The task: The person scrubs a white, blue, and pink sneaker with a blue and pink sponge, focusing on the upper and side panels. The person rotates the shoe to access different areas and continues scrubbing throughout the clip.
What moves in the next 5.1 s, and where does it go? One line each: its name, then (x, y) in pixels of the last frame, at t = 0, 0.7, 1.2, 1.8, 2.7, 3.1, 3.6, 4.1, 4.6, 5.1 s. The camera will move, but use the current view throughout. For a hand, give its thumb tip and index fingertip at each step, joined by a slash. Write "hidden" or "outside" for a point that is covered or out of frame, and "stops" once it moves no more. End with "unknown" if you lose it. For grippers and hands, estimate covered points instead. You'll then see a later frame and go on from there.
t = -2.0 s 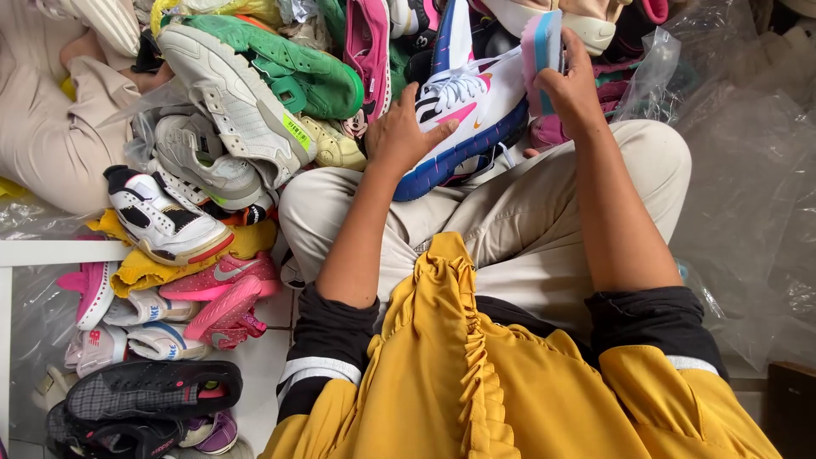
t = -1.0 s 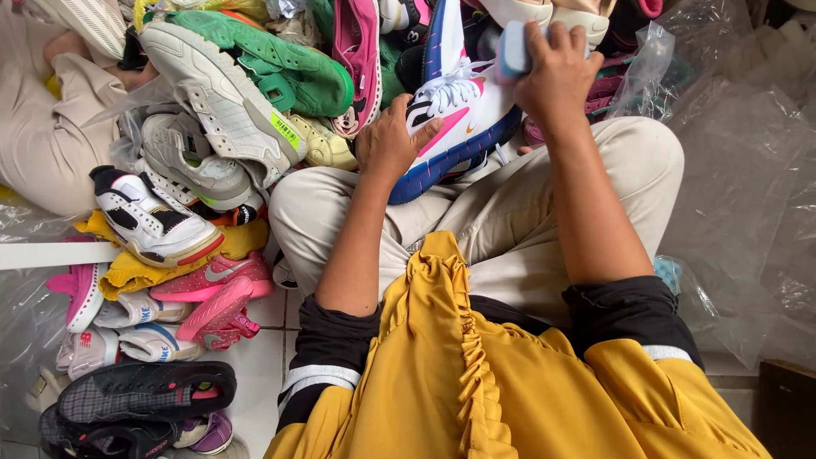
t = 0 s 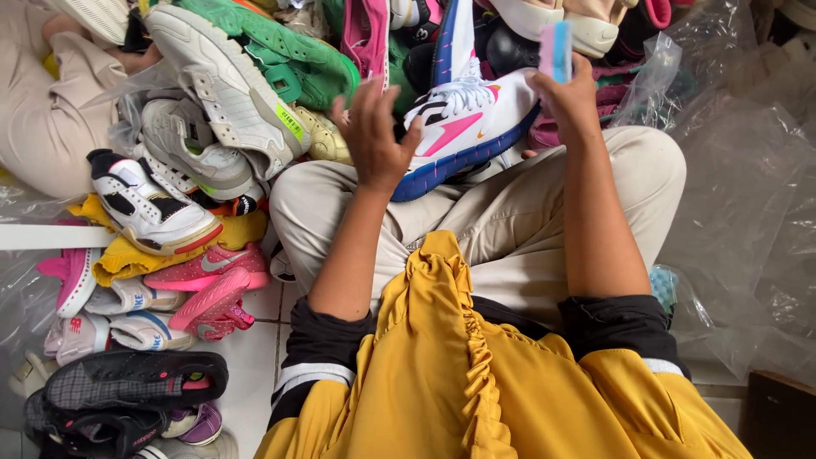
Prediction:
white, blue and pink sneaker: (467, 125) (462, 79) (452, 88) (457, 80) (463, 84) stops
blue and pink sponge: (555, 56) (584, 20) (563, 33) (547, 38) (544, 28) (485, 63) (558, 20) (527, 25) (478, 76) (552, 17)
left hand: (419, 117)/(394, 89) (410, 145)/(412, 141) (369, 140)/(359, 114) (405, 128)/(387, 99) (455, 114)/(452, 117) stops
right hand: (531, 75)/(560, 54) (547, 65)/(574, 20) (526, 64)/(564, 33) (515, 59)/(563, 27) (504, 57)/(578, 1) (484, 95)/(488, 48) (540, 50)/outside (520, 56)/(541, 2) (461, 107)/(486, 59) (532, 37)/outside

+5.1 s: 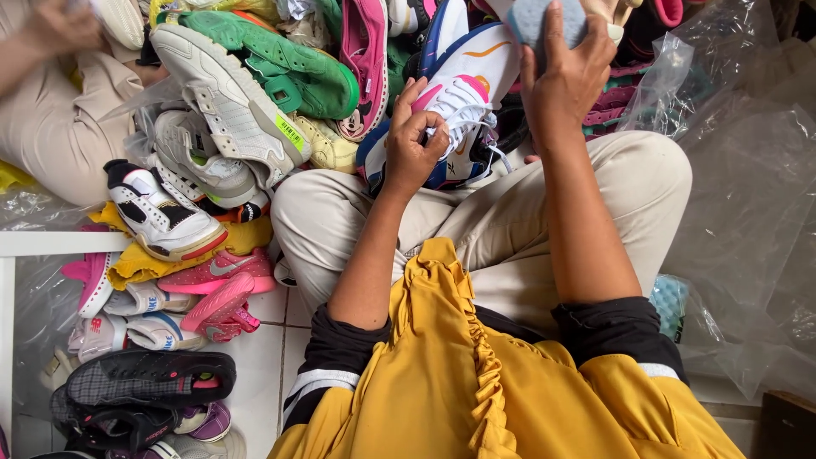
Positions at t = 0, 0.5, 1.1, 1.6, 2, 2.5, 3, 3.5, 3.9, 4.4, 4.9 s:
white, blue and pink sneaker: (451, 99) (447, 104) (449, 110) (448, 110) (457, 106) (458, 107) (450, 94) (444, 97) (449, 108) (438, 123) (440, 119)
blue and pink sponge: (546, 26) (481, 41) (543, 53) (540, 61) (536, 80) (538, 82) (536, 70) (540, 66) (409, 160) (508, 74) (557, 55)
left hand: (445, 127)/(441, 132) (443, 130)/(440, 132) (451, 135)/(445, 114) (366, 152)/(358, 154) (383, 157)/(382, 158) (401, 154)/(362, 155) (402, 146)/(343, 118) (387, 148)/(386, 130) (401, 157)/(374, 129) (391, 150)/(372, 129) (388, 150)/(374, 135)
right hand: (527, 45)/(559, 1) (462, 67)/(487, 37) (537, 55)/(565, 40) (522, 64)/(555, 55) (528, 75)/(521, 78) (527, 70)/(531, 81) (521, 63)/(523, 63) (525, 72)/(541, 57) (429, 177)/(404, 139) (517, 112)/(523, 34) (543, 96)/(594, 21)

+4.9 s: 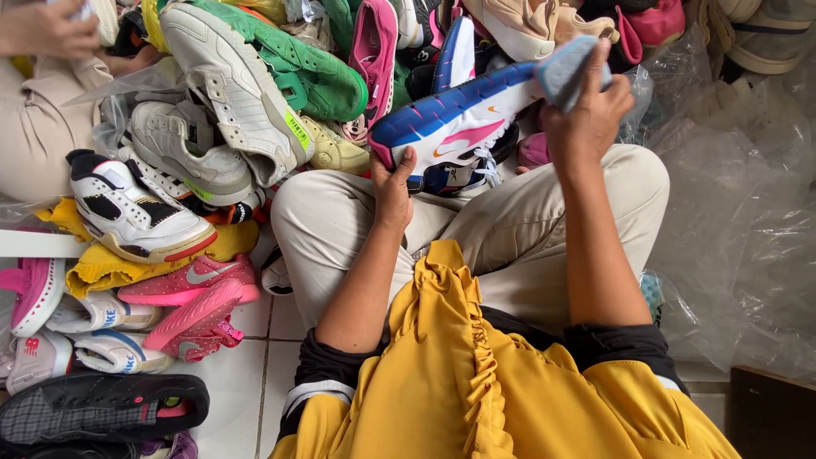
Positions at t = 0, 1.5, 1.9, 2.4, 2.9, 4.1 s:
white, blue and pink sneaker: (462, 122) (468, 111) (458, 130) (463, 124) (459, 118) (451, 102)
blue and pink sponge: (571, 71) (390, 131) (503, 81) (572, 78) (571, 81) (531, 75)
left hand: (411, 149)/(392, 135) (402, 155)/(389, 142) (409, 149)/(393, 138) (401, 150)/(386, 140) (386, 145)/(384, 137) (378, 144)/(396, 141)
right hand: (552, 108)/(610, 43) (385, 165)/(389, 106) (497, 114)/(516, 56) (559, 85)/(603, 53) (568, 77)/(568, 63) (512, 83)/(566, 54)

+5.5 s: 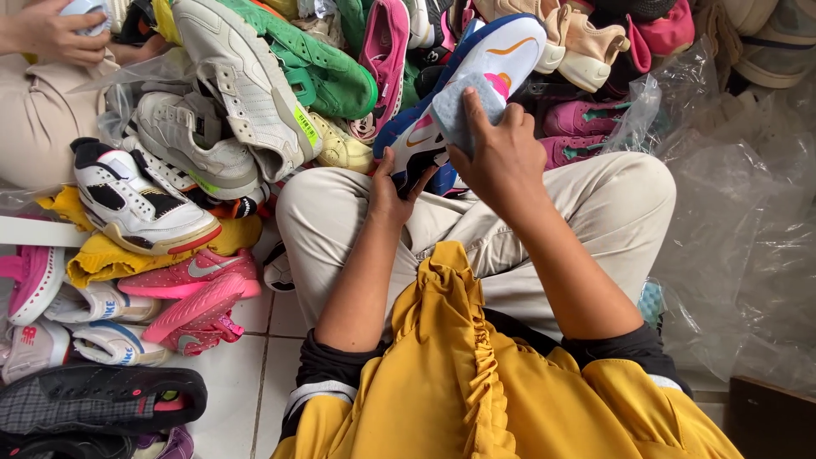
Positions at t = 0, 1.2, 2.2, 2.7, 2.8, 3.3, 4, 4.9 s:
white, blue and pink sneaker: (462, 97) (458, 83) (454, 87) (458, 85) (458, 85) (461, 87) (466, 105) (467, 155)
blue and pink sponge: (468, 112) (472, 146) (514, 84) (447, 171) (442, 180) (488, 156) (471, 160) (494, 157)
left hand: (387, 144)/(410, 145) (388, 143)/(436, 168) (386, 146)/(439, 170) (394, 144)/(441, 165) (395, 145)/(436, 163) (400, 139)/(418, 153) (396, 140)/(424, 156) (431, 155)/(392, 128)
right hand: (447, 147)/(471, 88) (463, 157)/(486, 124) (502, 97)/(521, 55) (427, 198)/(469, 154) (426, 211)/(460, 165) (490, 178)/(495, 131) (456, 194)/(482, 144) (464, 181)/(511, 138)

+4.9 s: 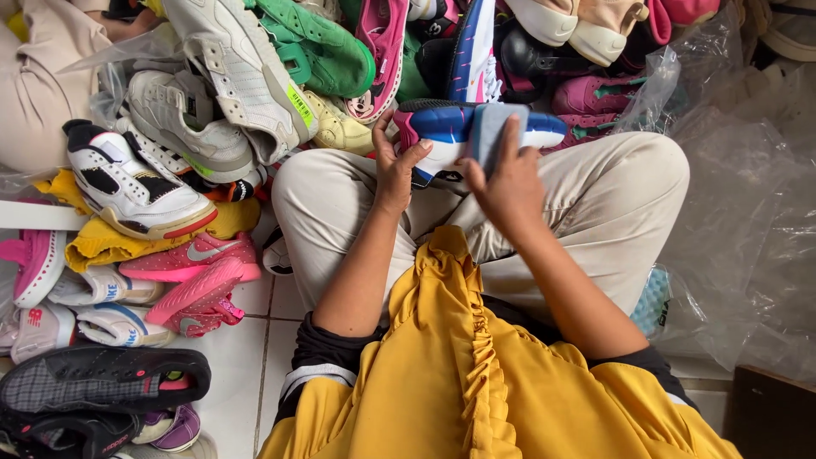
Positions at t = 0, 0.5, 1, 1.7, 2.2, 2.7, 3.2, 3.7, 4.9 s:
white, blue and pink sneaker: (469, 138) (481, 141) (481, 135) (452, 76) (455, 81) (451, 82) (447, 79) (446, 79) (445, 65)
blue and pink sponge: (497, 140) (442, 173) (434, 197) (447, 115) (498, 49) (548, 5) (542, 1) (482, 47) (413, 133)
left hand: (431, 138)/(391, 109) (412, 127)/(398, 104) (424, 137)/(404, 113) (370, 129)/(381, 114) (379, 129)/(388, 113) (378, 129)/(387, 109) (373, 129)/(389, 109) (371, 128)/(393, 111) (356, 120)/(388, 113)
right hand: (466, 166)/(516, 119) (425, 213)/(454, 153) (436, 239)/(441, 171) (466, 145)/(437, 101) (506, 83)/(494, 23) (546, 44)/outside (530, 35)/outside (461, 95)/(496, 18) (427, 168)/(431, 118)

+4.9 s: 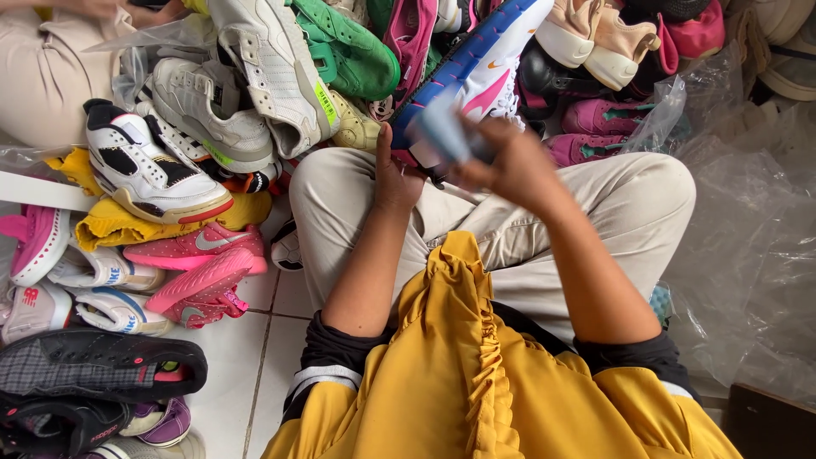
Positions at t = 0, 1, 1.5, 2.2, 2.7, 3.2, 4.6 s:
blue and pink sponge: (441, 138) (444, 164) (456, 132) (469, 108) (457, 100) (409, 182) (476, 92)
left hand: (383, 122)/(412, 118) (418, 164)/(381, 125) (380, 124)/(413, 117) (380, 123)/(406, 111) (383, 123)/(415, 113) (372, 132)/(399, 128) (379, 123)/(408, 114)
right hand: (452, 172)/(459, 124) (461, 194)/(453, 147) (445, 157)/(476, 110) (468, 125)/(486, 85) (442, 131)/(468, 73) (407, 213)/(414, 163) (475, 122)/(497, 70)

